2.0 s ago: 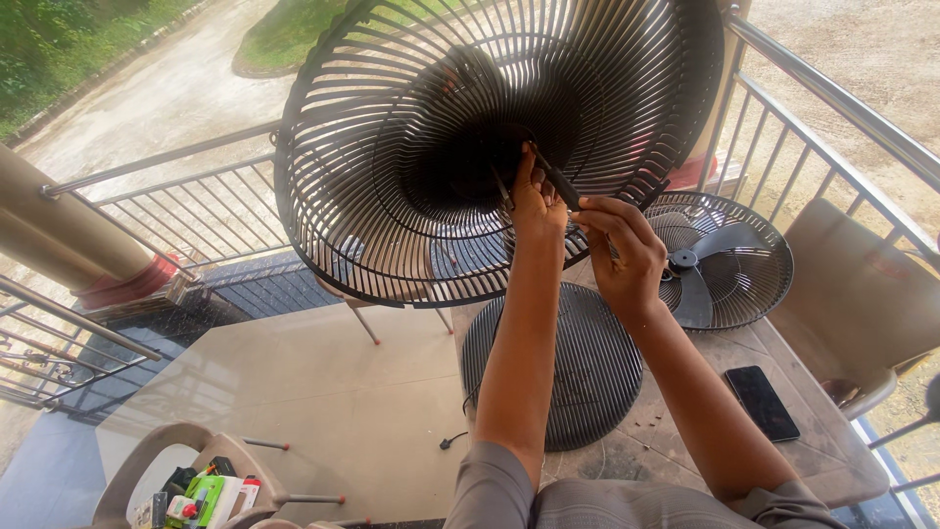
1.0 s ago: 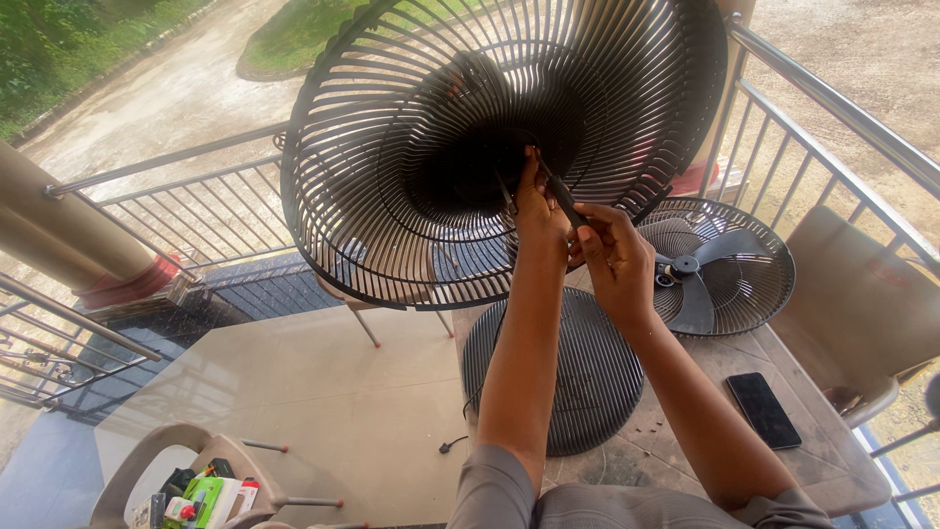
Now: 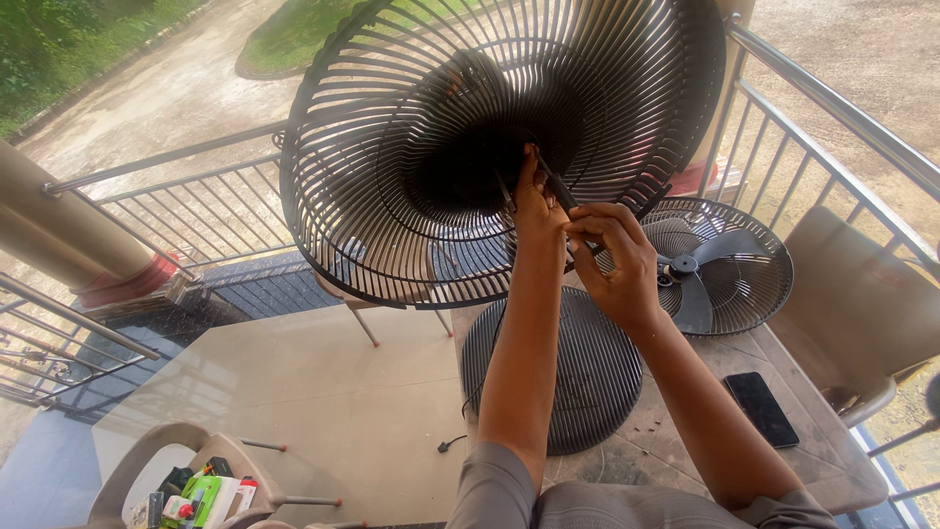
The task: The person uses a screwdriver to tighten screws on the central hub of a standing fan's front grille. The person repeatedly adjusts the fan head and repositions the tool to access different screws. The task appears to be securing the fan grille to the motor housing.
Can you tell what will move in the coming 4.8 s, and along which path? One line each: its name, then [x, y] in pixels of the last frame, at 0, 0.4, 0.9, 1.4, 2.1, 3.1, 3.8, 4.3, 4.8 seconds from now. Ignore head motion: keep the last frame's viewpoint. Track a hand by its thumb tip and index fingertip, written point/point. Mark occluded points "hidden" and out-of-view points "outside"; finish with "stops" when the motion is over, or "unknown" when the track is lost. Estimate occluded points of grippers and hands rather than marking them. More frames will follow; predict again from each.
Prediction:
black-handled screwdriver: [560, 190] [562, 187] [558, 191] [555, 184] [562, 197] [649, 292] hidden hidden hidden
left hand: [529, 149]/[536, 154] [530, 152]/[535, 168] [525, 152]/[539, 157] [530, 151]/[538, 157] [528, 157]/[542, 162] [541, 304]/[556, 306] [543, 346]/[555, 345] [525, 326]/[549, 329] [508, 311]/[525, 314]
right hand: [576, 237]/[573, 227] [585, 226]/[588, 216] [579, 237]/[560, 230] [576, 229]/[567, 207] [567, 242]/[562, 230] [710, 268]/[707, 258] [552, 350]/[539, 332] [556, 334]/[555, 327] [572, 291]/[568, 272]

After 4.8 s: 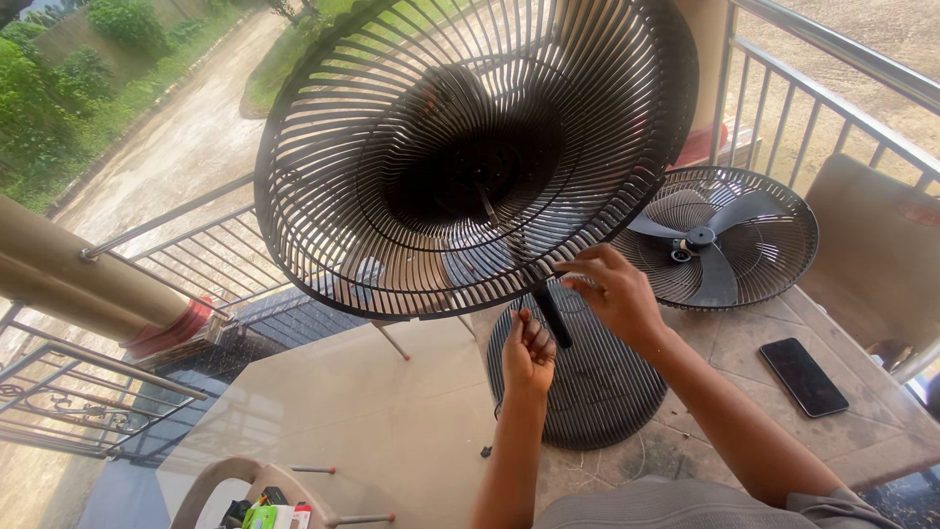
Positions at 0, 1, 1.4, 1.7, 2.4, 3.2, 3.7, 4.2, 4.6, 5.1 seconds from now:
left hand: [512, 311]/[529, 312] [491, 198]/[500, 223] [498, 196]/[505, 224] [505, 197]/[507, 230] [357, 298]/[365, 299] [335, 287]/[345, 285] [359, 297]/[369, 294] [349, 290]/[360, 289] [351, 289]/[364, 289] [345, 286]/[357, 285]
right hand: [566, 284]/[560, 266] [674, 115]/[682, 122] [671, 123]/[670, 133] [669, 118]/[671, 130] [659, 127]/[668, 132] [664, 136]/[666, 137] [673, 109]/[678, 110] [669, 123]/[673, 120] [668, 121]/[671, 121] [668, 129]/[676, 131]

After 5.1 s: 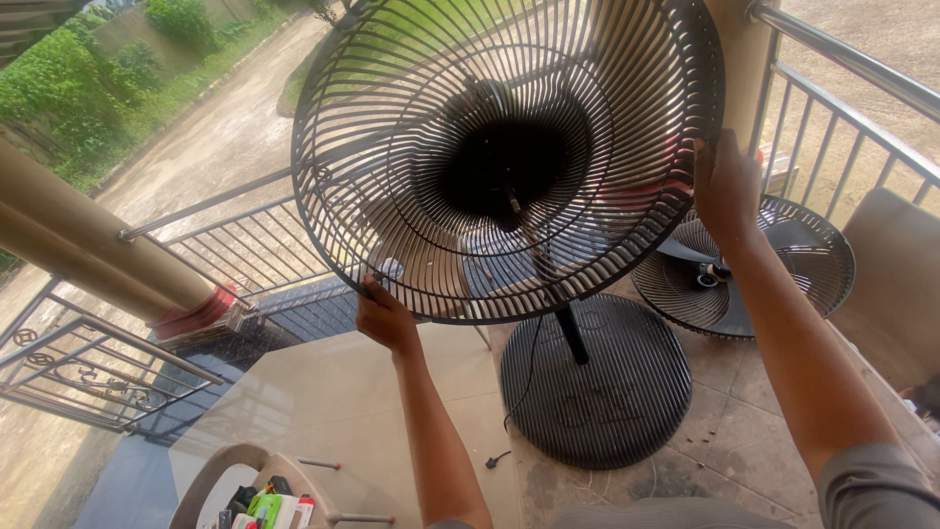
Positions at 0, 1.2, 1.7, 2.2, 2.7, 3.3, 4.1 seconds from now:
right hand: [700, 142]/[708, 144] [693, 131]/[702, 133] [694, 134]/[703, 135] [695, 137]/[702, 136] [716, 161]/[719, 156] [545, 391]/[539, 399] [587, 337]/[573, 336]

